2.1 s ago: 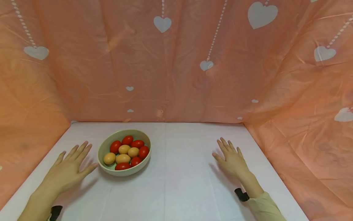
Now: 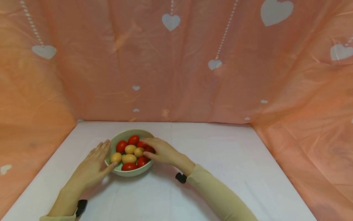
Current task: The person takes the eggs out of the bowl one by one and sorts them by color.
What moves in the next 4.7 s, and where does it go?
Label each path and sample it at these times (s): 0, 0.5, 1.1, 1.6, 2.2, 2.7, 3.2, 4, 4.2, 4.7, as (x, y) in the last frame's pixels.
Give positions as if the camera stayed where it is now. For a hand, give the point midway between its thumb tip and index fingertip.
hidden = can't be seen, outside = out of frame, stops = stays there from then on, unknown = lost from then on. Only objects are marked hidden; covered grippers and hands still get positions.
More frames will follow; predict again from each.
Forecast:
tan egg: (139, 152) (139, 152) (138, 152) (138, 152) (137, 148) (141, 143) (154, 137) (174, 136) (176, 138) (176, 144)
right hand: (140, 148) (134, 151) (134, 153) (134, 153) (133, 147) (136, 141) (150, 135) (170, 136) (172, 138) (173, 143)

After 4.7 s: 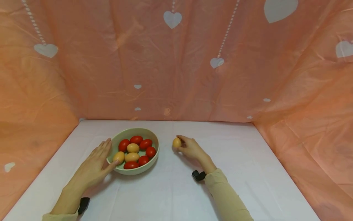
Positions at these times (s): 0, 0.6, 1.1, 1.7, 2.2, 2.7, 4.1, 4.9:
right hand: (175, 142) (175, 143) (175, 142) (175, 141) (167, 134) (147, 139) (130, 150) (129, 152)

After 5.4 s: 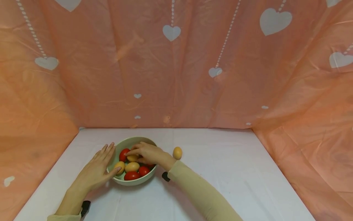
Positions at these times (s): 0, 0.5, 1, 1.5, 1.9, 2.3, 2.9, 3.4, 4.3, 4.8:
tan egg: (132, 157) (132, 157) (134, 152) (139, 149) (147, 147) (162, 144) (180, 143) (190, 144) (188, 153) (188, 153)
right hand: (128, 159) (129, 158) (129, 153) (134, 149) (143, 147) (157, 143) (177, 141) (186, 141) (184, 150) (184, 150)

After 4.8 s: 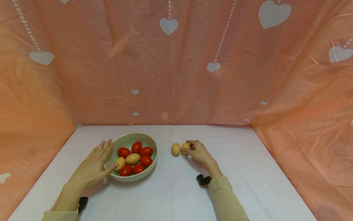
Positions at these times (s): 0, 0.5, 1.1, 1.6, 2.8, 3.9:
tan egg: (186, 149) (185, 149) (174, 149) stops
right hand: (183, 146) (183, 144) (176, 137) (157, 141) (127, 160) (126, 161)

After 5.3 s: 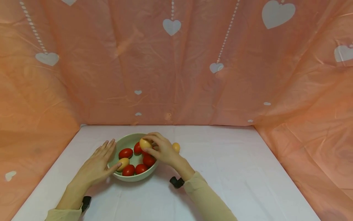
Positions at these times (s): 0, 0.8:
tan egg: (145, 145) (170, 141)
right hand: (141, 145) (165, 139)

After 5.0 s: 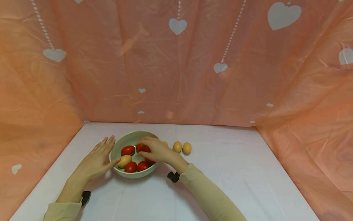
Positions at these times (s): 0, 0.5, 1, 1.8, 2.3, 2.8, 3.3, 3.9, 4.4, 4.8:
tan egg: (125, 161) (125, 161) (124, 162) (125, 161) (127, 157) (137, 150) (150, 145) (171, 142) (187, 137) (198, 138)
right hand: (135, 150) (127, 157) (124, 159) (123, 160) (125, 156) (134, 149) (147, 144) (167, 141) (184, 137) (194, 136)

